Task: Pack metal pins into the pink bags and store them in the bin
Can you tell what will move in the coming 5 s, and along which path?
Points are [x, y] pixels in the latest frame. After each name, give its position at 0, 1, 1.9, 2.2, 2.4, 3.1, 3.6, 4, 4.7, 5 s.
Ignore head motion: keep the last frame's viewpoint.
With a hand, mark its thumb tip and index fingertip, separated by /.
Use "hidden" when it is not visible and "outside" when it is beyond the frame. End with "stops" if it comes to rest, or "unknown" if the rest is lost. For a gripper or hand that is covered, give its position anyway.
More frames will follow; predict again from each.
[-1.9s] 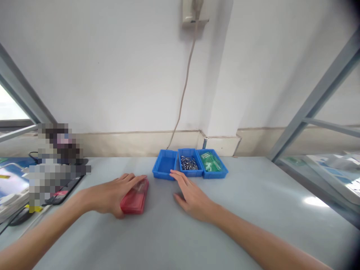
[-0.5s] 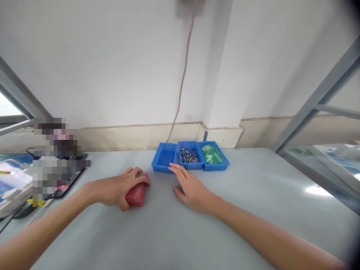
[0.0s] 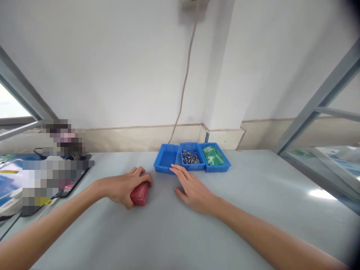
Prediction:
blue plastic bin: [167, 158] [167, 158] [167, 158] [167, 158] [167, 158] [160, 159] [156, 158] stops
blue plastic bin: [192, 156] [192, 156] [192, 156] [192, 156] [192, 156] [192, 156] [192, 156] [190, 159] [188, 165] [188, 165]
pile of metal pins: [191, 157] [191, 157] [191, 157] [191, 157] [191, 157] [191, 157] [191, 157] [188, 159] [186, 166] [187, 166]
left hand: [129, 206]/[149, 187] [152, 187]/[151, 168] [151, 189]/[151, 176] [152, 189]/[153, 178] [152, 192]/[153, 173] [158, 169]/[162, 169] [179, 196]/[187, 181] [185, 202]/[193, 189] [182, 198]/[185, 175] [181, 197]/[183, 174]
right hand: [178, 188]/[169, 169] [177, 188]/[169, 170] [178, 187]/[169, 170] [176, 188]/[169, 171] [176, 187]/[170, 170] [182, 180]/[175, 165] [188, 175]/[184, 161] [195, 166]/[191, 164] [197, 168]/[191, 164] [194, 167]/[189, 158]

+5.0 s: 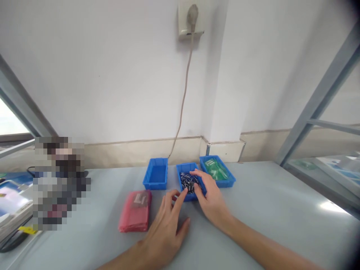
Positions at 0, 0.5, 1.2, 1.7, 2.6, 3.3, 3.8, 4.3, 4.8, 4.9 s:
left hand: [185, 220]/[186, 192] [185, 216]/[190, 190] [184, 211]/[194, 195] [181, 210]/[189, 194] [180, 206]/[181, 210] [184, 213]/[190, 210] [186, 216]/[194, 205] [186, 216]/[194, 205] [188, 217]/[180, 196] [189, 218]/[177, 188]
right hand: [197, 183]/[191, 174] [194, 186]/[187, 175] [195, 184]/[189, 171] [198, 187]/[190, 169] [193, 178]/[191, 168] [199, 170]/[201, 162] [194, 173]/[195, 161] [192, 173]/[194, 160] [191, 175]/[194, 160] [190, 177]/[193, 160]

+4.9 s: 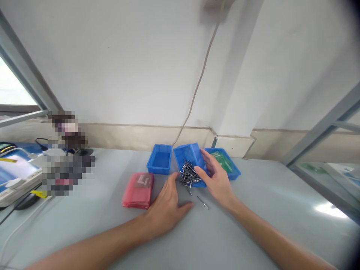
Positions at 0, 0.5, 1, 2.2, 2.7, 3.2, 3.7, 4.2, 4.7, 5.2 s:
blue plastic bin: [190, 164] [190, 164] [190, 164] [192, 165] [193, 166] [195, 166] [202, 158] [199, 158] [188, 160] [189, 161]
pile of metal pins: [190, 175] [190, 175] [187, 178] [194, 205] stops
left hand: [189, 203]/[180, 174] [191, 203]/[176, 167] [191, 203]/[178, 170] [191, 203]/[179, 171] [192, 203]/[184, 177] [192, 203]/[192, 180] [193, 206]/[194, 185] [198, 222]/[202, 197] stops
right hand: [196, 166]/[200, 150] [196, 166]/[201, 150] [195, 167]/[203, 150] [195, 172]/[203, 152] [196, 177]/[201, 154] [200, 177]/[204, 155] [206, 167]/[210, 152] [203, 160]/[206, 153] [196, 162]/[197, 151] [193, 167]/[192, 161]

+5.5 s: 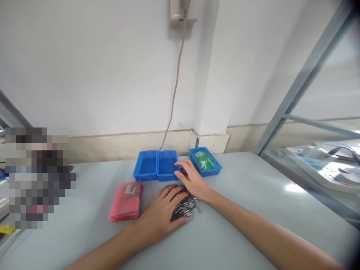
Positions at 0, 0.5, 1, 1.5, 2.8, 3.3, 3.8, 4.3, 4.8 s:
left hand: [188, 220]/[191, 195] [188, 218]/[187, 190] [178, 199]/[174, 178] [175, 193]/[166, 173] [172, 189]/[165, 171] [171, 186]/[169, 172] [171, 186]/[168, 173] [172, 189]/[169, 170] [175, 191]/[170, 172]
right hand: [177, 171]/[174, 165] [176, 173]/[173, 164] [177, 172]/[172, 160] [178, 171]/[173, 169] [178, 173]/[175, 173] [180, 173]/[175, 170] [180, 174]/[176, 171] [181, 172]/[176, 165] [180, 172]/[174, 169]

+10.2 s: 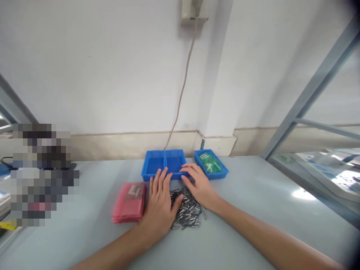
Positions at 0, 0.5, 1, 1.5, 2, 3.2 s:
left hand: [180, 193]/[173, 174] [179, 193]/[173, 174] [179, 193]/[173, 174] [179, 193]/[173, 175] [181, 194]/[176, 175] [183, 200]/[182, 182]
right hand: [184, 175]/[180, 173] [184, 175]/[180, 173] [184, 175]/[179, 170] [185, 175]/[180, 170] [196, 154]/[199, 145] [200, 158]/[205, 154]

